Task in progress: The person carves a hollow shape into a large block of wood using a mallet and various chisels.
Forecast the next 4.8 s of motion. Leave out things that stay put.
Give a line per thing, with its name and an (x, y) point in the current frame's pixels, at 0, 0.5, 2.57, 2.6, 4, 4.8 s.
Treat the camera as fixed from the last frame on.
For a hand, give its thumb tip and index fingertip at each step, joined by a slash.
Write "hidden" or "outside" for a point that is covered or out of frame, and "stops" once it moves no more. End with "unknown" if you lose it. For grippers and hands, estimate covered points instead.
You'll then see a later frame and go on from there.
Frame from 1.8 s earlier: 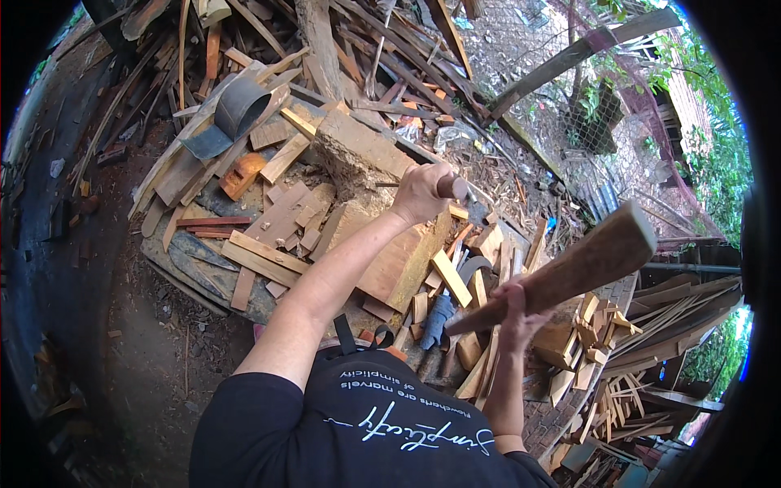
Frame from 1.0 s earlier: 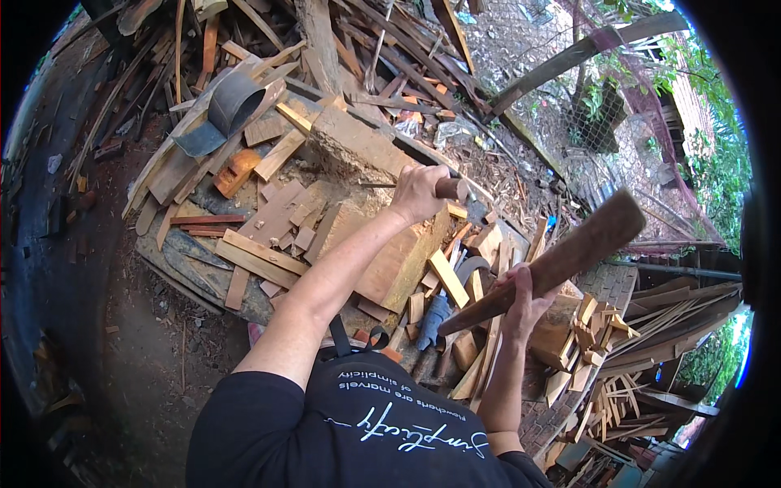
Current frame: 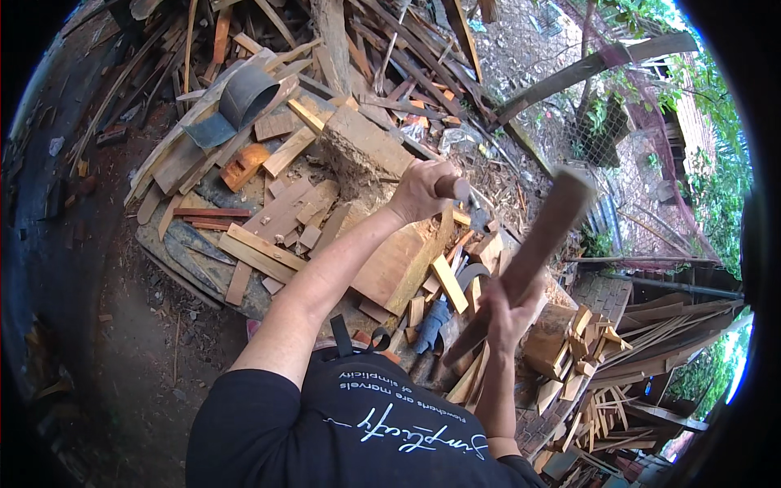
wooden club mallet: (528, 260) (559, 277) (513, 257) (517, 259) (541, 294) (522, 274)
wooden-handled chisel: (431, 185) (434, 192) (426, 199) (427, 200) (431, 204) (417, 196)
left hand: (453, 192)/(448, 184) (452, 196)/(446, 190) (445, 199)/(441, 192) (448, 201)/(444, 193) (449, 210)/(444, 200) (440, 199)/(430, 193)
right hand: (491, 283)/(516, 269) (503, 281)/(535, 270) (491, 276)/(512, 267) (494, 277)/(515, 268) (479, 301)/(499, 284) (487, 306)/(516, 288)

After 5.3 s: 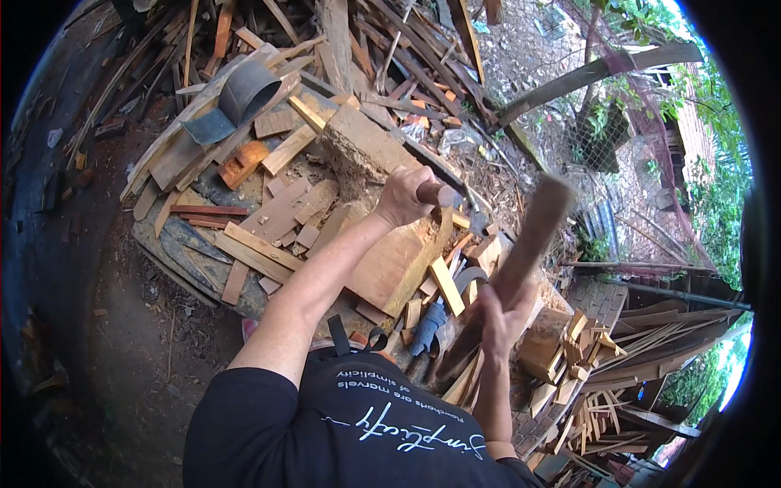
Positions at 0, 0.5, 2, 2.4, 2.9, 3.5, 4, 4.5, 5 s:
wooden club mallet: (516, 268) (530, 271) (552, 288) (502, 288) (514, 301) (595, 339) (515, 308) (476, 303) (574, 332)
wooden-handled chisel: (416, 190) (392, 207) (418, 210) (410, 224) (431, 226) (436, 218) (432, 219) (419, 231) (416, 224)
left hand: (439, 193)/(427, 189) (417, 203)/(405, 205) (444, 222)/(435, 209) (443, 228)/(426, 228) (465, 233)/(449, 229) (462, 227)/(451, 218) (456, 230)/(446, 221) (445, 240)/(437, 234) (441, 233)/(433, 225)
right hand: (483, 287)/(504, 276) (484, 293)/(515, 275) (491, 302)/(523, 287) (472, 318)/(500, 300) (484, 330)/(512, 315) (523, 335)/(544, 321) (475, 330)/(501, 310) (458, 323)/(481, 307) (523, 345)/(537, 332)

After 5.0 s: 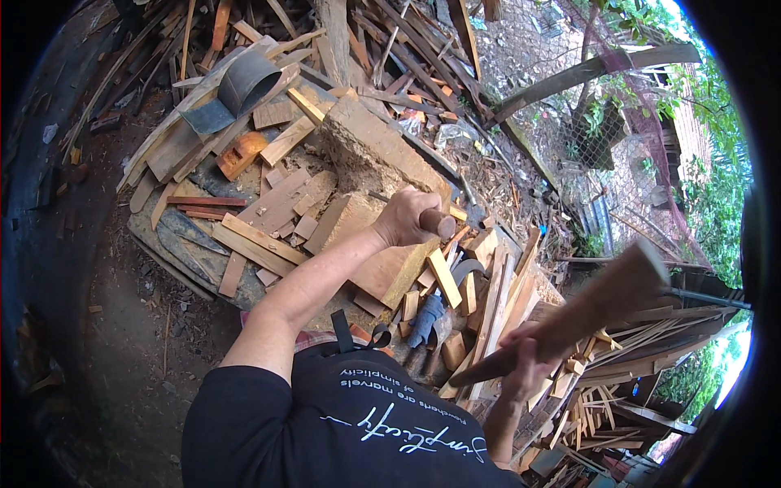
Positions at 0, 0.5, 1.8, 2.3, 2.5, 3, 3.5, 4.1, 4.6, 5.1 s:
wooden club mallet: (574, 320) (566, 283) (540, 306) (494, 299) (462, 295) (446, 301) (503, 296) (508, 265) (550, 290) (501, 282)
wooden-handled chisel: (416, 213) (415, 195) (411, 218) (414, 220) (414, 225) (408, 234) (424, 205) (422, 193) (423, 209) (420, 210)
left hand: (440, 223)/(432, 215) (444, 205)/(431, 195) (433, 227)/(424, 220) (433, 225)/(427, 219) (432, 232)/(426, 229) (428, 247)/(431, 243) (450, 212)/(443, 207) (446, 198)/(437, 191) (449, 210)/(438, 207) (443, 206)/(435, 204)
right hand: (523, 333)/(537, 320) (494, 297)/(527, 274) (486, 316)/(513, 306) (452, 308)/(479, 297) (439, 312)/(461, 303) (427, 319)/(444, 312) (474, 316)/(500, 305) (480, 288)/(507, 277) (509, 297)/(524, 291) (474, 303)/(498, 290)

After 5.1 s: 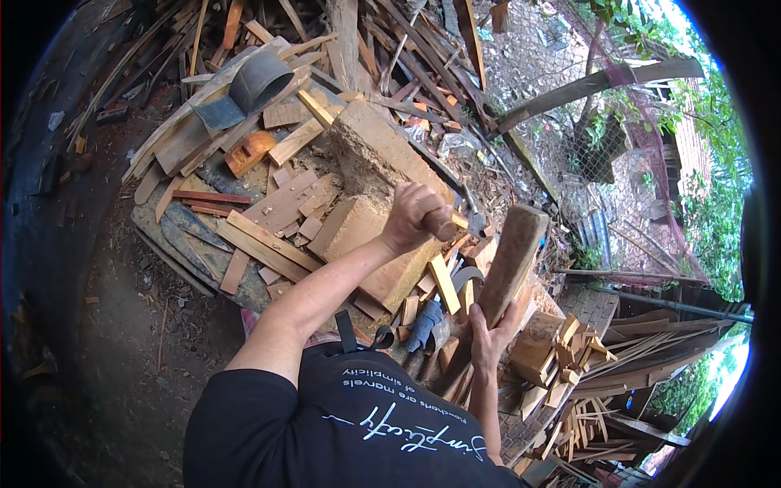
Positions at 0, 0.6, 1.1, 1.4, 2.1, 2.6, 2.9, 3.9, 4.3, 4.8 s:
wooden club mallet: (500, 287) (542, 294) (471, 256) (504, 267) (550, 263) (431, 292) (393, 298) (384, 301) (386, 310) (387, 313)
wooden-handled chisel: (423, 215) (416, 195) (414, 194) (421, 196) (409, 191) (378, 237) (317, 170) (277, 197) (280, 191) (291, 182)
wide flat pinkish-brown board: (282, 201) (282, 201) (282, 201) (282, 201) (282, 201) (282, 201) (282, 201) hidden hidden (261, 162)
left hand: (446, 211)/(438, 209) (442, 187)/(426, 187) (433, 192)/(424, 189) (436, 191)/(427, 187) (428, 185)/(421, 185) (399, 235)/(394, 223) (345, 160)/(334, 160) (299, 204)/(282, 177) (289, 199)/(280, 182) (291, 193)/(286, 180)
right hand: (474, 306)/(498, 295) (482, 295)/(506, 282) (458, 281)/(484, 260) (482, 279)/(501, 266) (496, 279)/(523, 268) (416, 309)/(440, 291) (384, 327)/(406, 305) (374, 324)/(396, 303) (372, 330)/(393, 315) (371, 330)/(395, 317)

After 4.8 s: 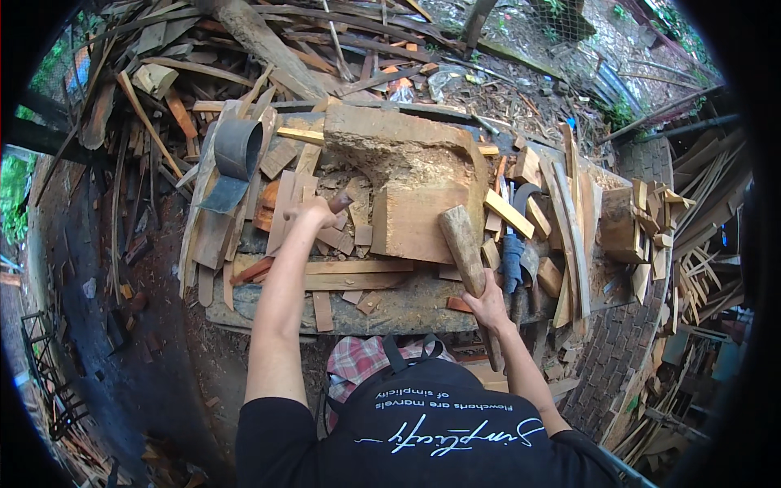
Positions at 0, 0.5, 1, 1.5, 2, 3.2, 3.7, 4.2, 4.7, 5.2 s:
wooden club mallet: (470, 271) (468, 274) (469, 272) (470, 266) (482, 256) (528, 104) (470, 132) (545, 100) (462, 124) (492, 75)
wooden-handled chisel: (322, 209) (341, 192) (306, 203) (281, 206) (409, 143) (378, 115) (371, 123) (371, 115) (369, 112) (368, 105)
tapered pale wood wedge: (334, 238) (340, 227) (342, 221) (330, 224) stops
left hand: (328, 217)/(317, 210) (354, 197)/(343, 183) (320, 211)/(312, 210) (302, 201)/(290, 201) (433, 135)/(420, 130) (396, 101)/(381, 102) (382, 109)/(372, 116) (392, 87)/(379, 102) (382, 88)/(372, 96) (377, 90)/(370, 95)
right hand: (464, 294)/(479, 271) (457, 296)/(476, 274) (458, 294)/(475, 273) (464, 289)/(478, 266) (473, 280)/(488, 259) (513, 161)/(531, 129) (468, 162)/(484, 130) (517, 156)/(538, 111) (459, 148)/(472, 117) (488, 114)/(497, 88)

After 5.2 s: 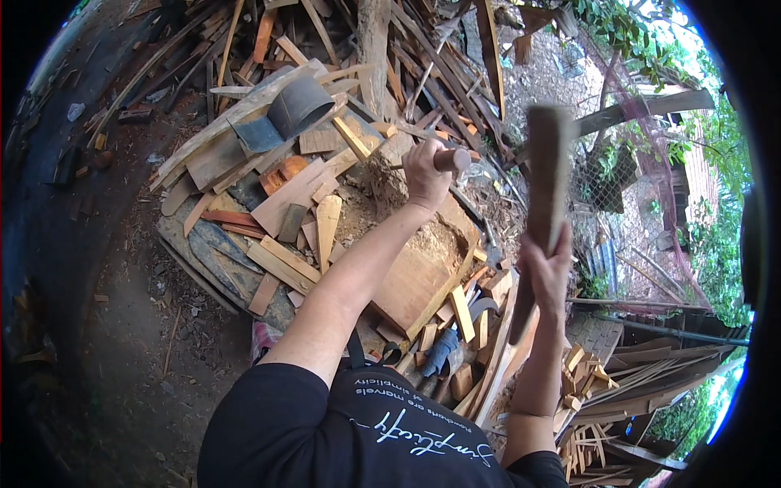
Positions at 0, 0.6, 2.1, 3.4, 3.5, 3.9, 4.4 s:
wooden club mallet: (543, 213) (533, 211) (493, 253) (568, 262) (552, 271) (528, 250) (500, 243)
wooden-handled chisel: (433, 162) (441, 157) (410, 185) (446, 191) (450, 191) (450, 186) (432, 185)
left hand: (449, 157)/(442, 157) (449, 151)/(443, 151) (435, 176)/(423, 179) (472, 187)/(460, 187) (472, 187)/(462, 187) (467, 181)/(463, 180) (450, 176)/(446, 177)
right hand: (521, 239)/(538, 225) (518, 228)/(537, 213) (482, 278)/(505, 260) (510, 290)/(534, 276) (497, 293)/(519, 275) (503, 278)/(524, 259) (493, 268)/(517, 247)

